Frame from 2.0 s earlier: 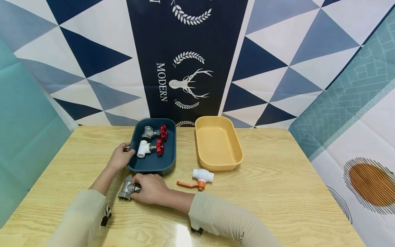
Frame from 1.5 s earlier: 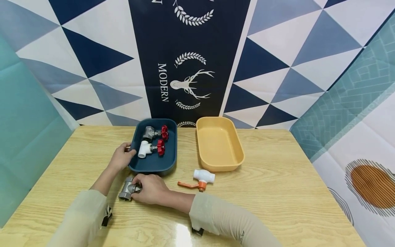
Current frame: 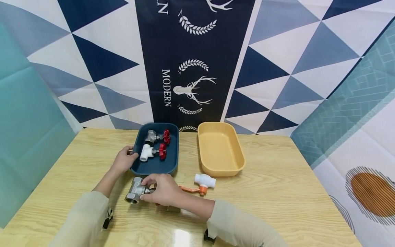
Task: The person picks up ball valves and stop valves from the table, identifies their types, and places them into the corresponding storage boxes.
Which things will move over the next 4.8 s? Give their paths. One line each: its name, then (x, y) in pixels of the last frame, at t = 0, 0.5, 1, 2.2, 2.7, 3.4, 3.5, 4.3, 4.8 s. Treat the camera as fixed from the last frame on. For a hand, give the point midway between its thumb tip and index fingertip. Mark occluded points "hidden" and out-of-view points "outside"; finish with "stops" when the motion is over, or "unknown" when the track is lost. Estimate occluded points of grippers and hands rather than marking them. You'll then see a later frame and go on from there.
large silver stop valve with red handwheel: (141, 191) (145, 184) (148, 179) (154, 168) (155, 164) (153, 158) stops
right hand: (147, 192) (152, 186) (156, 181) (161, 170) (162, 165) (160, 159) (160, 159) (158, 159) (157, 161)

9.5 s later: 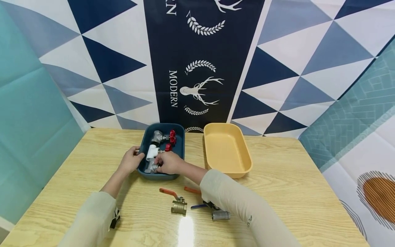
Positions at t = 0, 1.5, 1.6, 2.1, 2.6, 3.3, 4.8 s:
large silver stop valve with red handwheel: (155, 167) (161, 169) stops
left hand: (148, 150) (148, 150) (147, 149) (147, 140) (161, 136) (185, 134) (209, 139)
right hand: (162, 168) (172, 165) (173, 164) (184, 160) (199, 163) (213, 168) (227, 197)

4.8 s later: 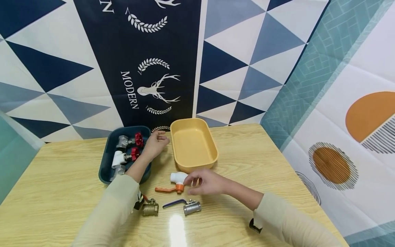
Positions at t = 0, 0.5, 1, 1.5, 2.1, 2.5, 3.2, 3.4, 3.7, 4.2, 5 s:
silver ball valve with blue lever: (191, 207) (191, 207) (191, 207) (191, 207) (191, 207) (191, 208) (190, 207) (191, 206) (193, 203) (196, 194) (200, 185)
right hand: (193, 189) (193, 198) (193, 202) (192, 205) (191, 207) (190, 209) (189, 208) (190, 206) (192, 203) (194, 194) (199, 185)

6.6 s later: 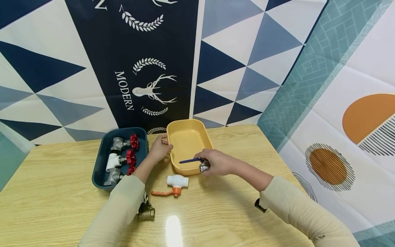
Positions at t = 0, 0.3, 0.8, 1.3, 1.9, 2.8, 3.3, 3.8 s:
silver ball valve with blue lever: (205, 166) (204, 164) (204, 160) (204, 157) (202, 155) (199, 150) (198, 148) (198, 145)
right hand: (205, 167) (205, 164) (205, 160) (204, 158) (203, 156) (200, 151) (199, 148) (200, 146)

